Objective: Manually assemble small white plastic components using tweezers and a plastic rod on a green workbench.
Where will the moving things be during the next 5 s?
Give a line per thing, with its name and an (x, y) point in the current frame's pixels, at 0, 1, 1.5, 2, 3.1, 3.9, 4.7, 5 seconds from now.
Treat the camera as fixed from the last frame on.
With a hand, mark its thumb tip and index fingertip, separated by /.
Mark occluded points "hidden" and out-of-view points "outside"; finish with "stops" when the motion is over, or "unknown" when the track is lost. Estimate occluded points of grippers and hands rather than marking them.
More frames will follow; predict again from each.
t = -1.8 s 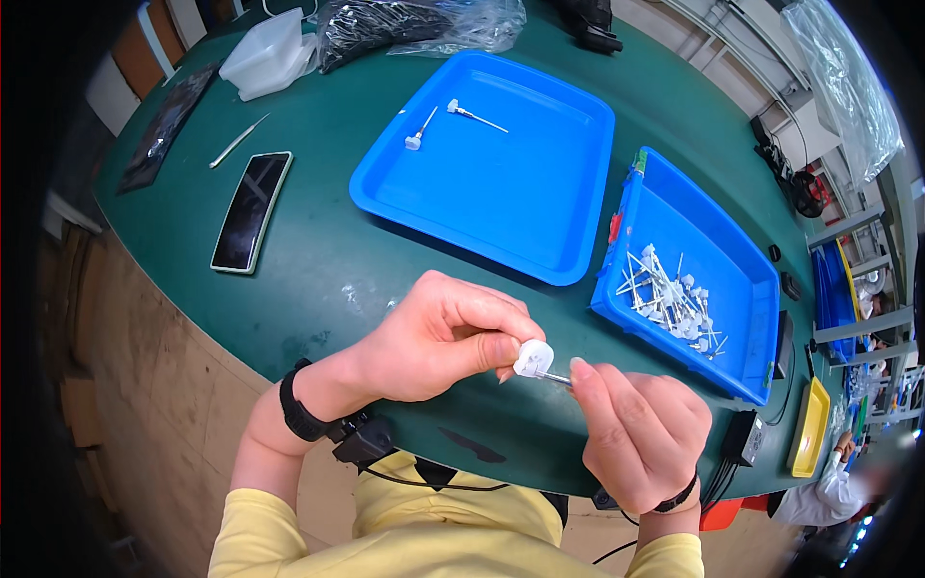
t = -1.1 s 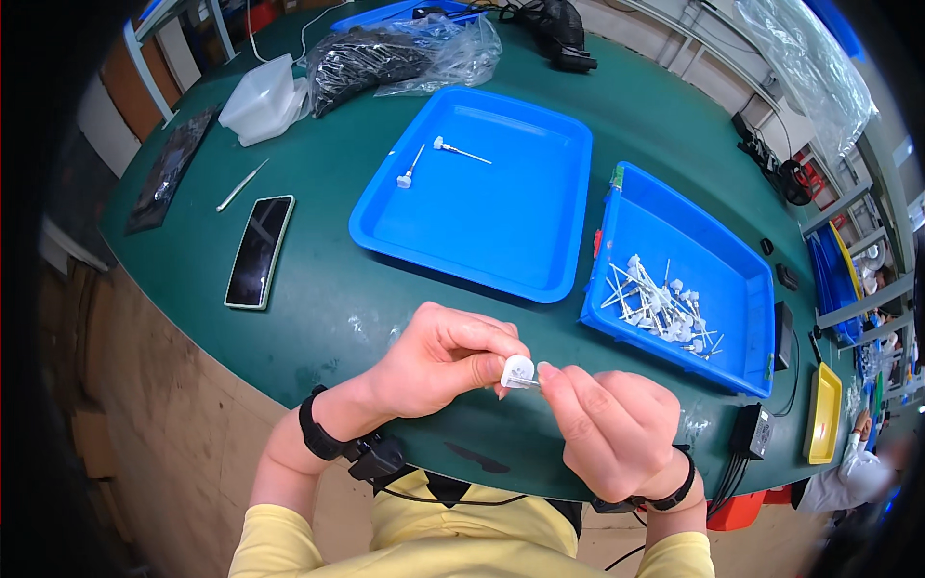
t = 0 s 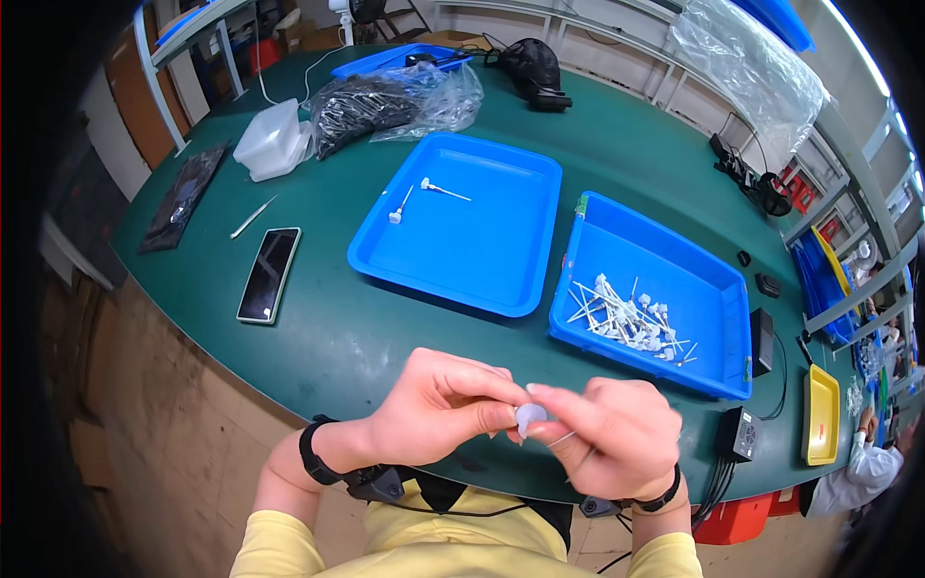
metal tweezers: (562, 438) (635, 408) (659, 396) (653, 401) (601, 423) (559, 331) (541, 365) (537, 363)
white plastic component with rod: (529, 419) (523, 394) (606, 319) (656, 268) stops
white plastic component with rod: (442, 191) (442, 191) (442, 191) hidden (531, 355) (491, 313) (507, 353) (507, 357)
left hand: (515, 410)/(536, 403) (510, 404)/(532, 391) (646, 312)/(664, 277) (443, 202)/(444, 201) (487, 347)/(459, 354) (484, 312)/(495, 310) (501, 352)/(507, 341) (498, 358)/(509, 345)
right hand: (521, 427)/(535, 392) (590, 399)/(592, 349) (626, 387)/(623, 397) (620, 394)/(621, 393) (556, 385)/(557, 352) (542, 362)/(548, 304) (580, 372)/(566, 353) (576, 366)/(560, 352)

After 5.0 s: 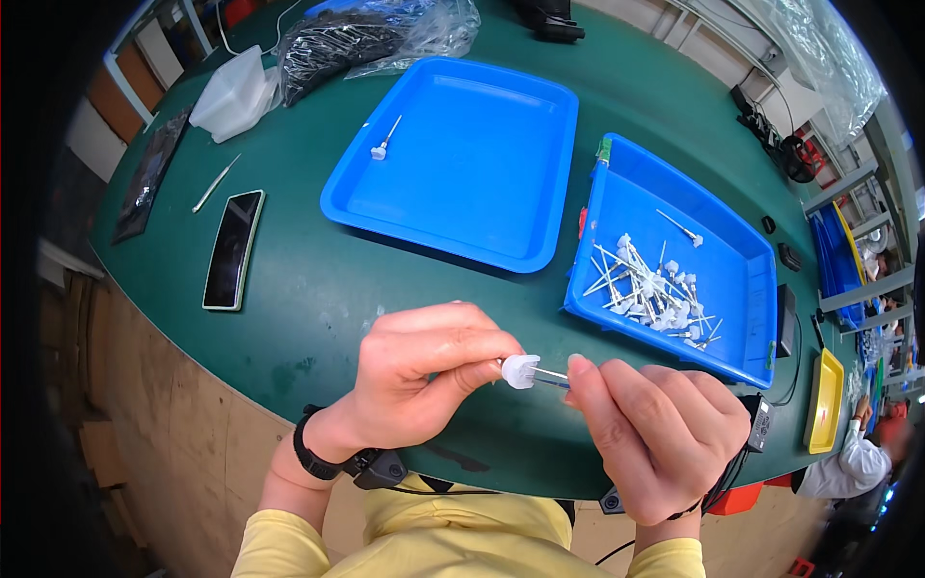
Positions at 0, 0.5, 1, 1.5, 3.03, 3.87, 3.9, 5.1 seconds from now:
metal tweezers: (558, 379) (554, 369) (555, 401) (552, 396) (545, 400) (547, 401) (547, 400) (558, 367)
white plastic component with rod: (517, 370) (515, 356) (488, 400) (489, 400) (481, 410) (497, 418) (498, 417) (515, 373)
left hand: (505, 365)/(520, 351) (510, 352)/(509, 337) (508, 374)/(508, 375) (513, 379)/(512, 370) (509, 382)/(505, 380) (499, 387)/(518, 388) (499, 386)/(518, 387) (510, 351)/(532, 349)
right hand: (608, 383)/(590, 368) (597, 376)/(591, 365) (562, 418)/(569, 390) (565, 408)/(574, 383) (553, 407)/(557, 389) (553, 408)/(556, 391) (554, 407)/(557, 390) (569, 379)/(571, 364)

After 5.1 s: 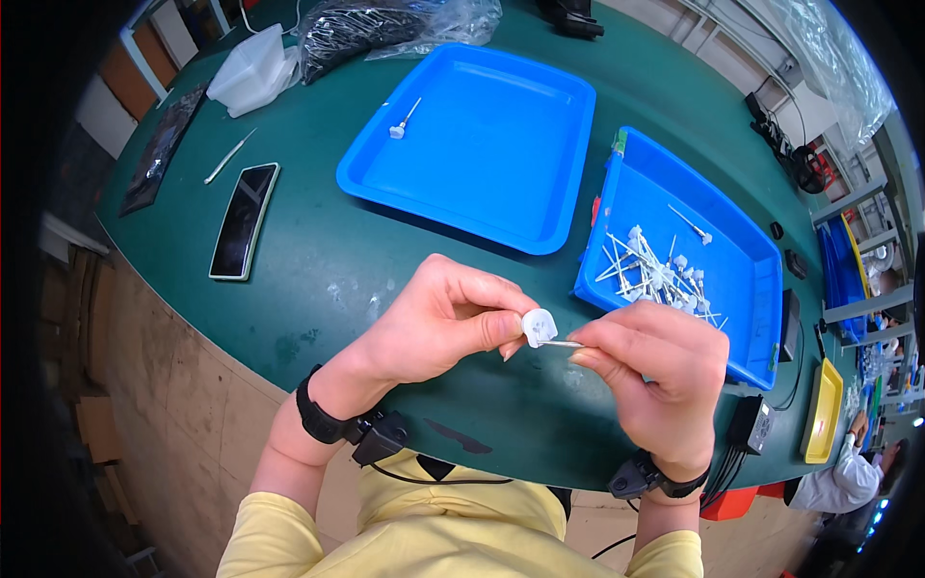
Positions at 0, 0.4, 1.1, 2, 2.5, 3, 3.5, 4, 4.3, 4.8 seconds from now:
metal tweezers: (569, 344) (550, 339) (546, 364) (555, 368) (543, 362) (545, 359) (535, 357) (537, 368) (577, 379) (840, 371)
white plastic component with rod: (538, 328) (524, 316) (522, 346) (503, 327) (513, 342) (512, 337) (501, 329) (508, 351) (500, 328) hidden
left hand: (522, 327)/(543, 326) (517, 319)/(535, 331) (509, 337)/(533, 341) (495, 324)/(498, 326) (506, 331)/(503, 336) (506, 331)/(509, 337) (491, 324)/(508, 342) (503, 338)/(519, 351) (494, 336)/(514, 342) (660, 283)/(665, 249)
right hand: (579, 358)/(583, 341) (591, 353)/(580, 327) (586, 373)/(571, 345) (561, 381)/(561, 354) (556, 375)/(559, 356) (559, 369)/(563, 354) (577, 366)/(564, 342) (572, 381)/(563, 351) (583, 385)/(593, 351) (821, 400)/(839, 331)

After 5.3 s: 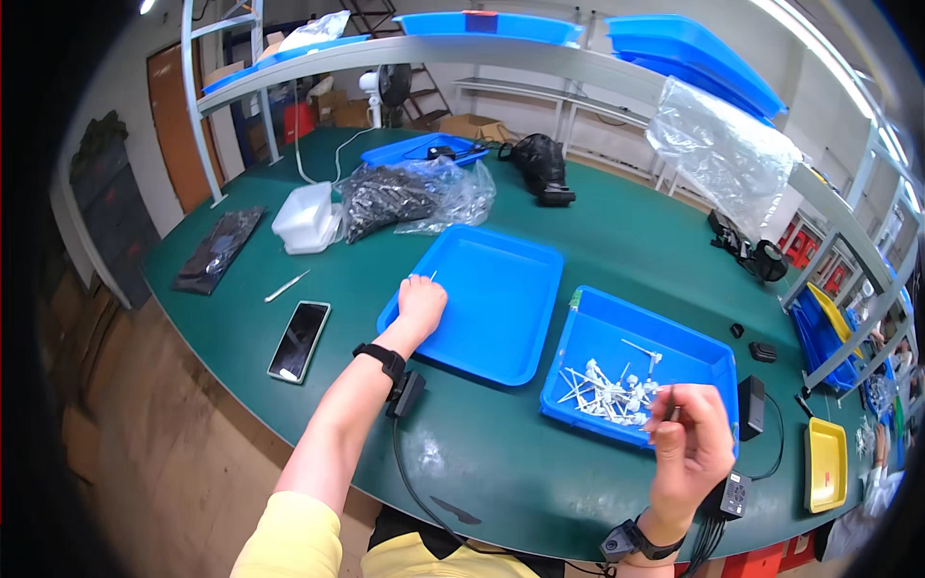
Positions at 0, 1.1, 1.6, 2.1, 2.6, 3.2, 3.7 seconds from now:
metal tweezers: (672, 413) hidden (532, 419) (541, 411) (524, 435) (522, 439) (521, 456)
white plastic component with rod: (431, 279) (479, 443) (489, 420) (473, 387) (489, 405) (492, 407) (488, 416)
left hand: (429, 302)/(428, 298) (496, 423)/(513, 398) (503, 438)/(508, 416) (480, 399)/(474, 388) (495, 435)/(501, 418) (491, 431)/(498, 417) (492, 444)/(504, 431)
right hand: (653, 417)/(666, 391) (513, 438)/(503, 433) (506, 429)/(491, 434) (540, 420)/(538, 381) (539, 439)/(545, 420) (552, 448)/(545, 430) (524, 470)/(534, 454)

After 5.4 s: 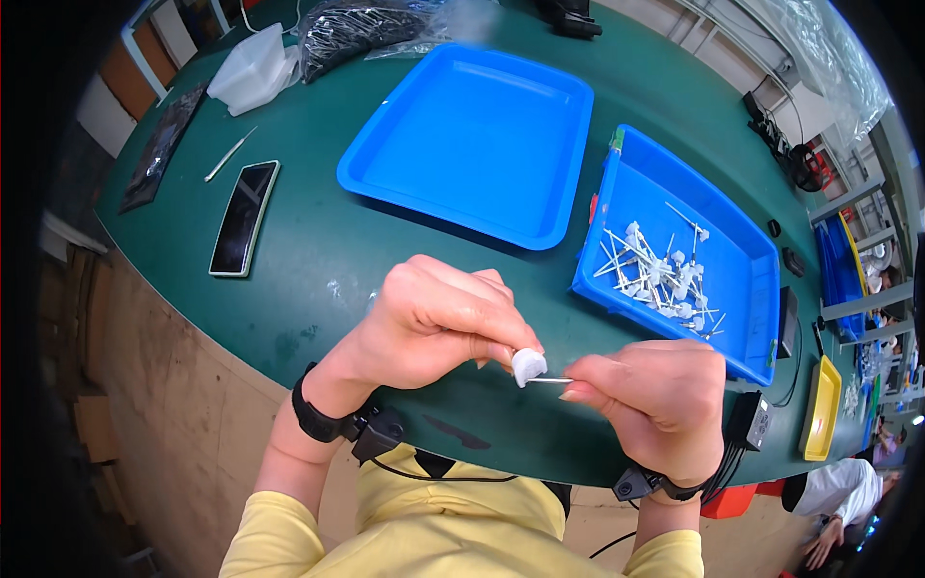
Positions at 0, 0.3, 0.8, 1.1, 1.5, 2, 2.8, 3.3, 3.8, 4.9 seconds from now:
metal tweezers: (556, 380) (558, 385) (555, 386) (552, 388) (551, 362) (558, 389) (576, 383) (552, 365) (547, 353) (547, 356)
white plastic component with rod: (528, 366) (525, 367) (528, 370) (529, 374) (528, 340) (523, 363) (520, 329) (521, 344) (519, 331) (515, 335)
left hand: (516, 361)/(530, 351) (516, 364)/(529, 354) (513, 373)/(530, 360) (514, 371)/(532, 361) (507, 341)/(531, 337) (508, 360)/(527, 354) (503, 319)/(517, 310) (507, 329)/(516, 322) (511, 325)/(517, 317) (519, 332)/(520, 350)
right hand: (580, 390)/(582, 382) (577, 398)/(582, 381) (593, 396)/(575, 377) (599, 397)/(571, 376) (585, 375)/(580, 343) (583, 390)/(582, 366) (574, 398)/(587, 370) (562, 377)/(576, 363) (560, 371)/(567, 351) (583, 363)/(577, 333)

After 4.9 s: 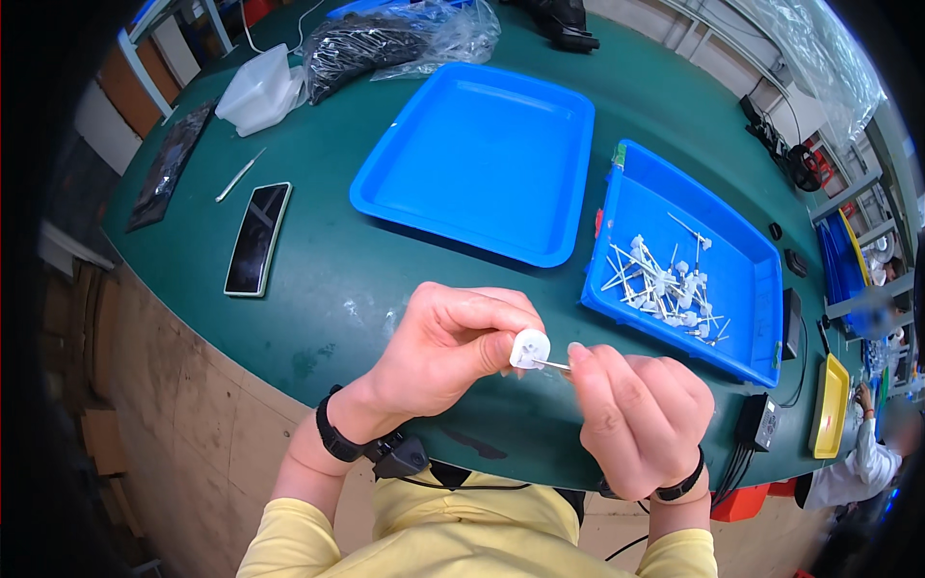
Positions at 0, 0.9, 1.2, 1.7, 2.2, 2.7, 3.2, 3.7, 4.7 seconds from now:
metal tweezers: (559, 367) (765, 383) (791, 418) (595, 396) (604, 404) stops
white plastic component with rod: (529, 348) (561, 301) (681, 260) hidden hidden hidden hidden hidden hidden
shallow blue plastic tray: (477, 162) (477, 162) (477, 162) (477, 162) (477, 162) (484, 200) (498, 188) stops
white plastic component with rod: hidden hidden hidden hidden hidden (719, 253) (699, 247) (739, 255) hidden
left hand: (533, 346)/(534, 362) (549, 305)/(560, 292) (681, 272)/(685, 254) (551, 336)/(589, 270) (455, 274)/(470, 214) (466, 336)/(474, 315) (641, 259)/(675, 245) (677, 235)/(676, 229) (564, 224)/(583, 208)
right hand: (593, 372)/(587, 344) (743, 389)/(766, 358) (793, 434)/(786, 419) (589, 405)/(609, 397) (752, 345)/(745, 315) (731, 297)/(728, 290) (696, 262)/(703, 263) (735, 272)/(732, 284) (702, 249)/(697, 228)

